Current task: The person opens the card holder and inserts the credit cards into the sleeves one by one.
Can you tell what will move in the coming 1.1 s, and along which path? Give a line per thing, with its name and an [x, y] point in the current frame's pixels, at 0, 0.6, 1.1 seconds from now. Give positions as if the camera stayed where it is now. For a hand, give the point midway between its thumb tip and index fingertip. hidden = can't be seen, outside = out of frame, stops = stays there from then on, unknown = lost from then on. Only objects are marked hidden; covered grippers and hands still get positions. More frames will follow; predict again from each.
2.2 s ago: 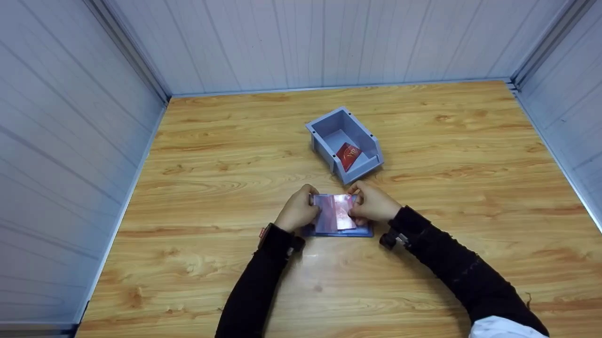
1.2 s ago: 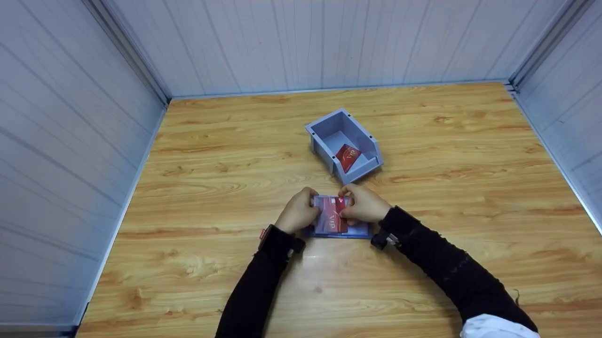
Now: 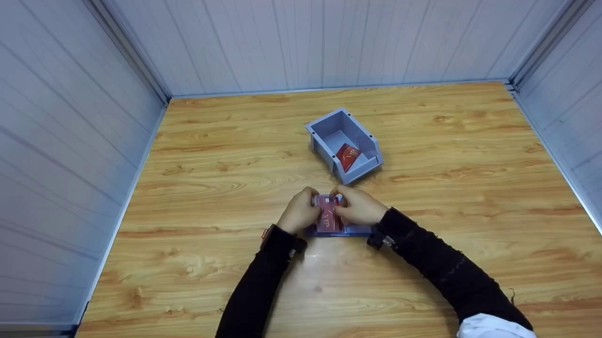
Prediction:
right hand: [330, 204] [348, 202] [352, 203]

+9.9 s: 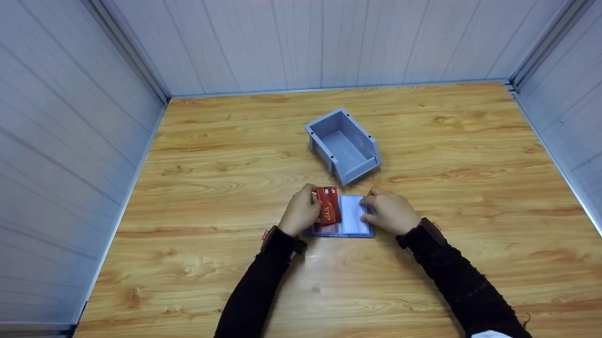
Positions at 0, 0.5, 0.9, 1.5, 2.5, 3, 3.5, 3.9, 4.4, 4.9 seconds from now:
red VIP card: [327, 205] [333, 207] [338, 213] [340, 214] [352, 214] [353, 214] stops
left hand: [317, 194] [320, 198] [325, 201] [327, 200] [342, 207] [341, 208] [343, 203] [333, 196] [312, 195] [308, 197]

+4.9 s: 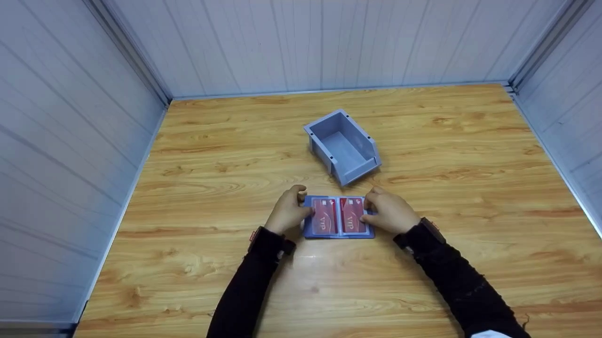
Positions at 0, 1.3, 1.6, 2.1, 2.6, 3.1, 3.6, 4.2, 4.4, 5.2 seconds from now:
blue card holder: [339, 217] [351, 216] stops
left hand: [307, 197] [341, 206] [351, 209] [354, 215] [356, 219] [354, 219] stops
right hand: [361, 213] [361, 213] [362, 211] [362, 209] [368, 208] [379, 215] [382, 213] [369, 209] [365, 210] [355, 211]

